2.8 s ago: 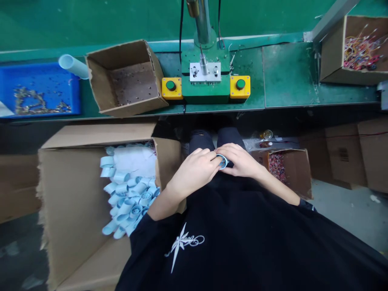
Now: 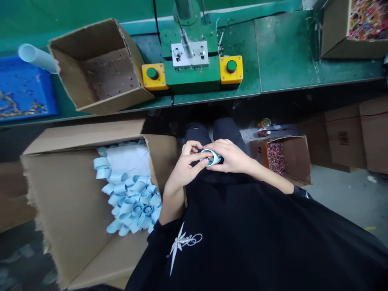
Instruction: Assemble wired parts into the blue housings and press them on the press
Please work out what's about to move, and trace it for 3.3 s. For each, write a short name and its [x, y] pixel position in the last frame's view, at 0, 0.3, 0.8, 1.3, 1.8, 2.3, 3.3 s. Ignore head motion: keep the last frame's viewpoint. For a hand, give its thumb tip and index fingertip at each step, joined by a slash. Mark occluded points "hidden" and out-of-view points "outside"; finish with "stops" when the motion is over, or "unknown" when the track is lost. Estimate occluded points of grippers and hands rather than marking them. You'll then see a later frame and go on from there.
light blue plastic housing: [211, 158] [211, 159] [208, 155] [206, 158] [201, 62] [181, 13] [186, 30]
small wired metal part: [209, 160] [209, 156] [208, 154] [205, 119] [202, 63] hidden hidden
left hand: [207, 159]/[212, 155] [207, 158]/[214, 157] [208, 154]/[208, 150] [214, 160]/[212, 132] [118, 74]/[126, 73] [126, 74]/[134, 79] [153, 36]/[162, 44]
right hand: [207, 168]/[201, 151] [207, 170]/[202, 152] [204, 160]/[200, 147] [208, 160]/[198, 152] [193, 87]/[193, 48] [171, 28]/outside [230, 72]/[231, 66]

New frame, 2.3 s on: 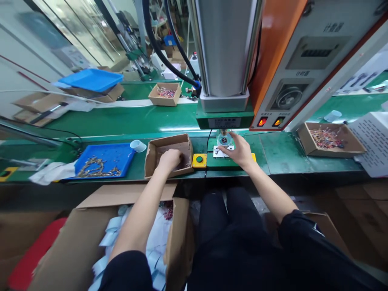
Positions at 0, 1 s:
left hand: [181, 158]/[182, 159] [209, 149]/[211, 151]
right hand: [218, 146]/[226, 133] [248, 164]/[248, 161]

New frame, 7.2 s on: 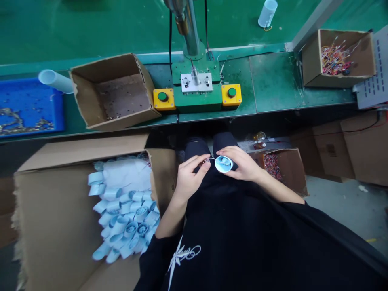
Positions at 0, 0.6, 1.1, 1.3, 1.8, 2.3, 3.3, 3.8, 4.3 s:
light blue plastic housing: [224, 164] [221, 167] [218, 169] [218, 170] [217, 164] [216, 163] [202, 56] [193, 54] [197, 55]
small wired metal part: [207, 160] [211, 162] [217, 167] [217, 170] hidden hidden hidden hidden hidden
left hand: [209, 161]/[211, 155] [215, 163]/[211, 158] [218, 168]/[217, 166] [220, 169]/[218, 167] [223, 162]/[217, 149] [223, 162]/[218, 147] [154, 102]/[152, 103] [150, 82]/[156, 86] [170, 97]/[175, 97]
right hand: [220, 170]/[216, 156] [217, 172]/[212, 158] [215, 175]/[209, 161] [216, 175]/[210, 161] [221, 164]/[210, 156] [222, 164]/[206, 162] [195, 69]/[198, 32] [185, 69]/[187, 38] [186, 63]/[193, 35]

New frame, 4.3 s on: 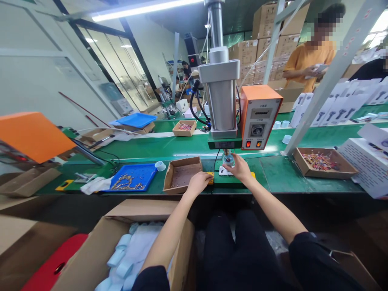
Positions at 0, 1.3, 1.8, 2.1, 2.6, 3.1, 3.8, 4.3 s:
left hand: [211, 177]/[212, 178] [210, 178]/[212, 179] [208, 178]/[210, 178] [208, 177]/[210, 178] [221, 162]/[221, 162] [229, 161]/[226, 161] [230, 160]/[227, 159] [212, 176]/[211, 177]
right hand: [223, 164]/[228, 154] [223, 165]/[227, 155] [221, 165]/[227, 158] [244, 174]/[244, 172] [246, 177]/[246, 177] stops

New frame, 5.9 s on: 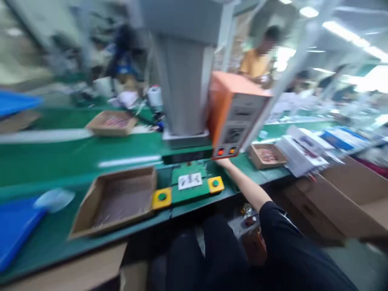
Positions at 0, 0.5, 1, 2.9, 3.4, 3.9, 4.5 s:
light blue plastic housing: hidden hidden [217, 272] [211, 260] [213, 259] [209, 272] [218, 235]
small wired metal part: hidden hidden [198, 272] hidden hidden hidden [217, 230]

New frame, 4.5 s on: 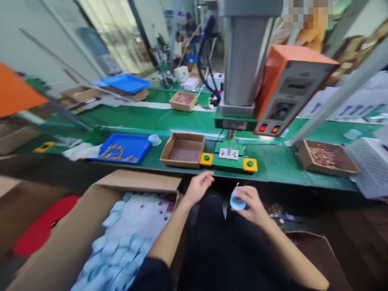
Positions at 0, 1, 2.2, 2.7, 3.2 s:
light blue plastic housing: [238, 200] [228, 146] [230, 149] stops
left hand: [211, 177]/[213, 175] [191, 159]/[195, 160] [211, 152]/[211, 151] [230, 144]/[227, 140] [231, 144]/[231, 141]
right hand: [232, 208]/[232, 197] [223, 150]/[229, 139] [249, 165]/[247, 166] stops

